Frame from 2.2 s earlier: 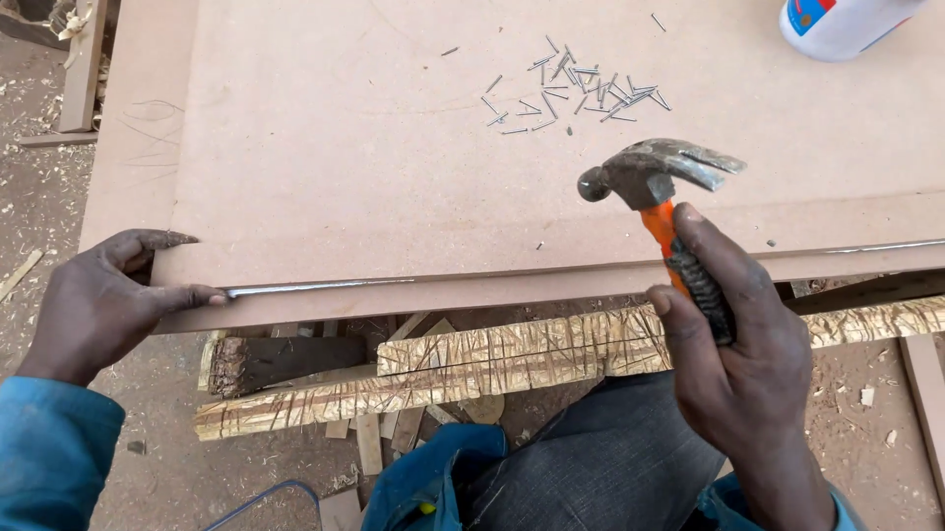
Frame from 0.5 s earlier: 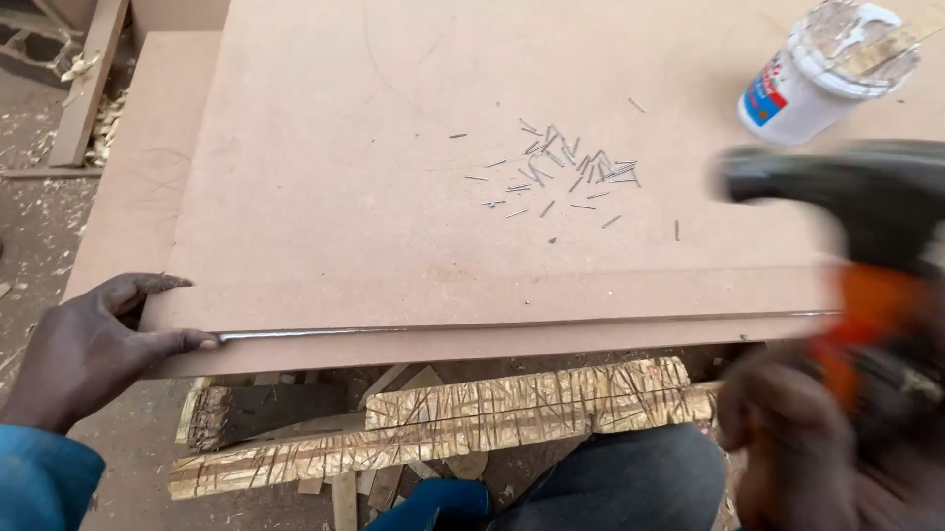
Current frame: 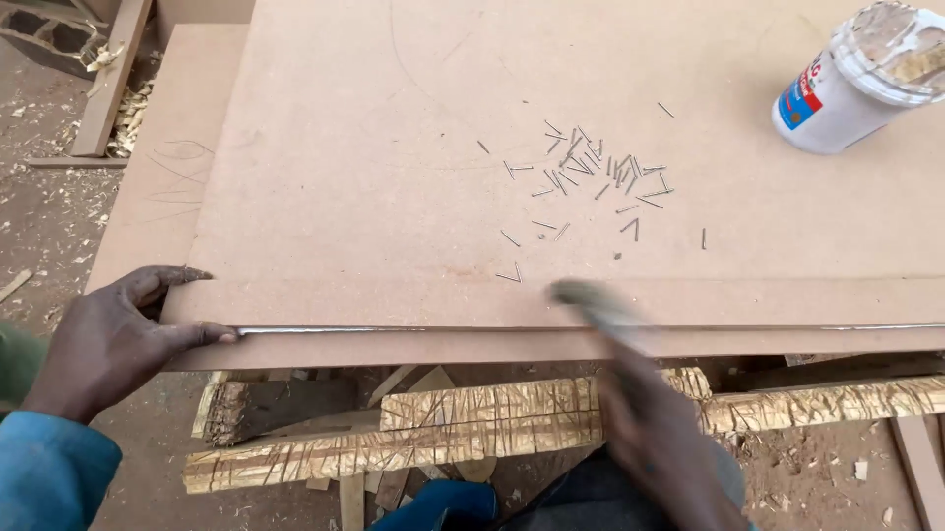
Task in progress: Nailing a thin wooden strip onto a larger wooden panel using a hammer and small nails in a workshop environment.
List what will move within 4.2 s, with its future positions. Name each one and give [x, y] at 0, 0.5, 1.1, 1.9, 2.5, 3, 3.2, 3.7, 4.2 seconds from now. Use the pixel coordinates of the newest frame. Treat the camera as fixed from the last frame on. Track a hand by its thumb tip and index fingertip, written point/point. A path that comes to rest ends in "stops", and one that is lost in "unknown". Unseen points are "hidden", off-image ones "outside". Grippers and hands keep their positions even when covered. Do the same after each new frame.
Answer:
claw hammer with orange and black handle: [614, 339] [588, 316] [750, 412] [715, 404] [645, 392] [511, 321] [456, 308] [547, 288] [618, 346]
small steel nail: hidden hidden hidden [367, 253] [426, 279] [432, 286] [422, 287] [433, 286] [437, 292]
left hand: [235, 332]/[200, 288] [237, 328]/[199, 280] [411, 251]/[414, 230] [357, 253]/[370, 253] [422, 283]/[433, 280] [422, 288]/[435, 282] [422, 289]/[434, 280] [424, 292]/[433, 280] [429, 333]/[428, 276]
right hand: [684, 392]/[693, 371] [605, 362]/[609, 306] [723, 446]/[768, 403] [698, 441]/[734, 397] [627, 437]/[667, 387] [502, 385]/[520, 315] [473, 376]/[474, 310] [554, 354]/[563, 287] [626, 392]/[625, 336]

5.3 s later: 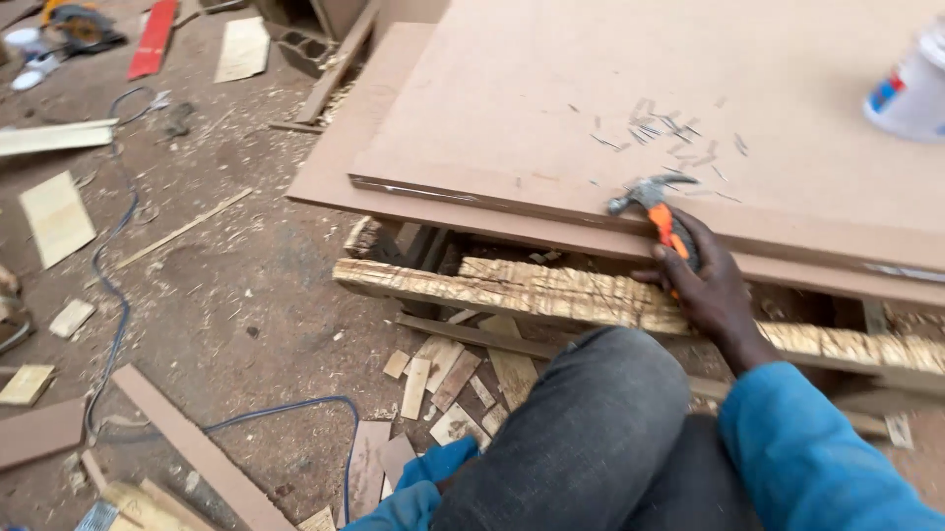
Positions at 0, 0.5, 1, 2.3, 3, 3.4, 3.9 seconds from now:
claw hammer with orange and black handle: [664, 226] [663, 223] [675, 203] [678, 211] [569, 111] [518, 121] [514, 144]
left hand: [480, 456]/[470, 464] [396, 508]/outside unknown
right hand: [654, 250]/[664, 209] [655, 243]/[659, 207] [664, 227]/[674, 198] [663, 232]/[682, 203] [552, 153]/[587, 100] [507, 164]/[521, 115] [509, 183]/[521, 144]

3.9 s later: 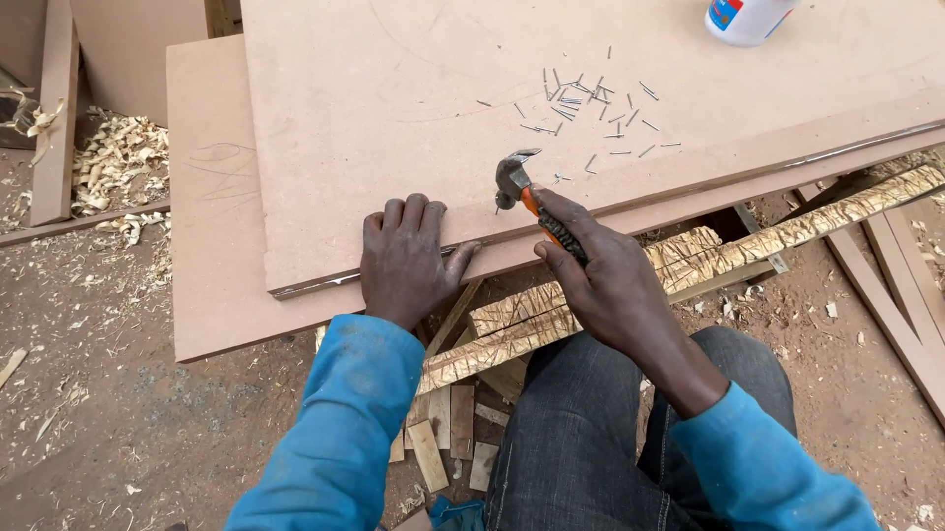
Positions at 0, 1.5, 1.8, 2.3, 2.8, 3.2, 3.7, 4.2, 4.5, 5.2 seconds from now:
claw hammer with orange and black handle: [530, 202] [630, 178] [657, 68] [589, 212] [521, 204] [526, 217] [699, 201] [692, 206] [684, 208] [660, 217]
small steel nail: hidden hidden hidden hidden hidden hidden hidden [469, 165] [307, 178] [388, 225]
left hand: [476, 245]/[438, 214] [478, 240]/[434, 216] [477, 243]/[434, 222] [482, 246]/[433, 215] [484, 245]/[440, 211] [482, 243]/[441, 209] [479, 236]/[462, 209] [463, 170]/[460, 169] [308, 187]/[310, 172] [377, 232]/[396, 232]
right hand: [548, 250]/[537, 199] [601, 215]/[623, 169] [604, 175]/[658, 81] [568, 231]/[593, 177] [551, 233]/[563, 201] [546, 262]/[547, 215] [674, 230]/[716, 195] [667, 233]/[708, 201] [662, 236]/[700, 202] [637, 251]/[670, 204]

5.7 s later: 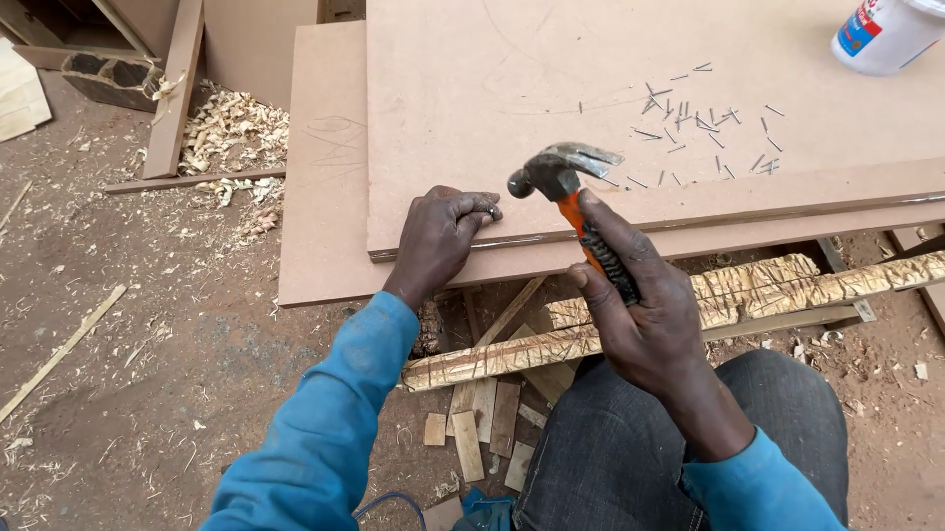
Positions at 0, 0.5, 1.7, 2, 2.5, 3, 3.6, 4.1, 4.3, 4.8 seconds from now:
claw hammer with orange and black handle: [573, 212] [531, 212] [653, 252] [686, 255] [685, 255] [682, 253] [589, 187] [600, 213] [571, 199] [643, 248]
small steel nail: [492, 209] [495, 216] [494, 217] [500, 216] [471, 190] [492, 201] [494, 206] [495, 212] stops
left hand: [491, 213]/[499, 212] [493, 214]/[501, 215] [487, 234]/[484, 210] [499, 219]/[499, 217] [486, 191]/[490, 191] [490, 207]/[497, 201] [487, 210]/[499, 204] [487, 212]/[501, 212] [489, 212]/[502, 209] [492, 249]/[467, 211]
right hand: [584, 266]/[596, 193] [547, 264]/[545, 208] [648, 283]/[662, 249] [676, 280]/[679, 264] [677, 278]/[678, 262] [670, 279]/[671, 264] [582, 250]/[609, 190] [567, 255]/[585, 188] [569, 252]/[575, 189] [641, 285]/[655, 235]

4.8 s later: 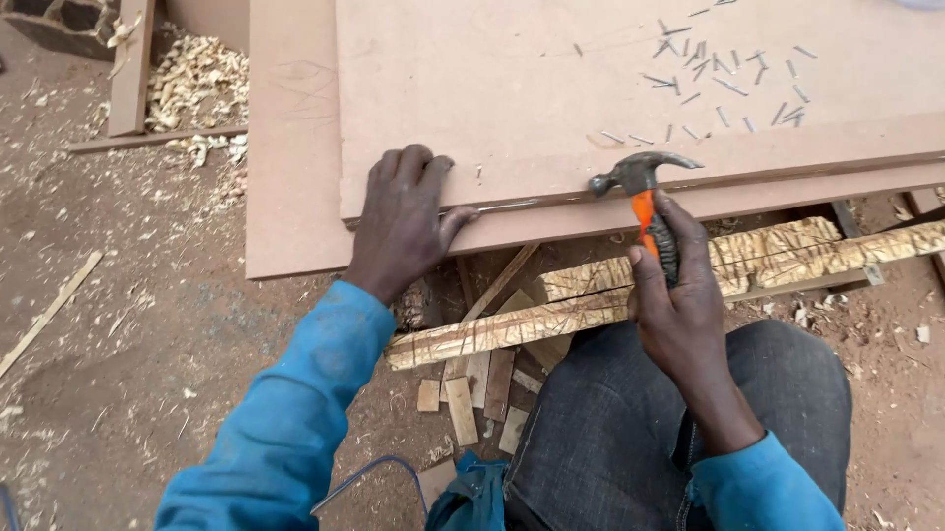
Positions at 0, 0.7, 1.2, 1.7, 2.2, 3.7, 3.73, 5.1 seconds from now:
claw hammer with orange and black handle: [645, 209] [745, 10] [650, 145] [522, 163] [541, 70] [827, 193] [827, 194] [810, 197]
left hand: [476, 209]/[448, 166] [481, 207]/[447, 164] [480, 203]/[449, 160] [486, 201]/[457, 158] [484, 207]/[455, 158] [675, 146]/[659, 107] [670, 131]/[655, 103] [336, 171]/[351, 161]
right hand: [641, 252]/[659, 195] [656, 134]/[744, 19] [622, 192]/[680, 138] [534, 211]/[539, 145] [512, 228]/[518, 177] [793, 221]/[852, 186] [792, 221]/[851, 186] [778, 228]/[832, 185]

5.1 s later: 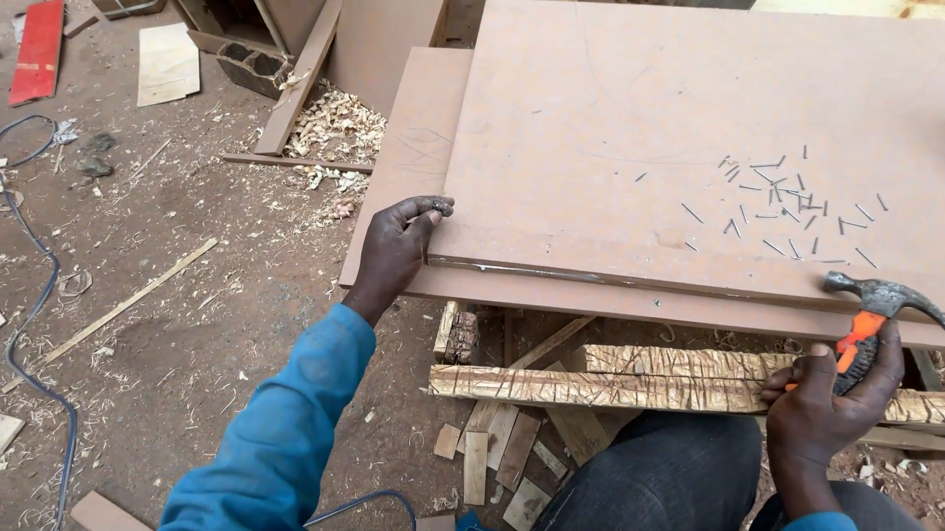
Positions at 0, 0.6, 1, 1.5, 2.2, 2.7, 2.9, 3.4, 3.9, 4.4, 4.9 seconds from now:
claw hammer with orange and black handle: [862, 329] [776, 296] [565, 240] [474, 215] [493, 225] [590, 263] [617, 278] [616, 273] [551, 237] [481, 222] [457, 231]
small steel nail: [442, 209] [445, 223] [445, 222] [447, 220] [446, 223] [422, 208] [424, 207] [458, 224] stops
left hand: [437, 215]/[450, 210] [440, 228]/[451, 218] [441, 226]/[452, 219] [442, 227]/[454, 220] [441, 228]/[454, 216] [420, 212]/[432, 209] [421, 212]/[431, 205] [454, 230]/[464, 231] [457, 230]/[466, 230] [454, 230]/[464, 219] [455, 230]/[460, 230]
right hand: [827, 351]/[886, 323] [744, 324]/[790, 286] [563, 295]/[584, 232] [482, 270]/[491, 211] [493, 278]/[507, 219] [584, 304]/[602, 258] [606, 313]/[632, 272] [613, 314]/[638, 272] [550, 287]/[563, 233] [486, 277]/[492, 215] [477, 267]/[478, 213]

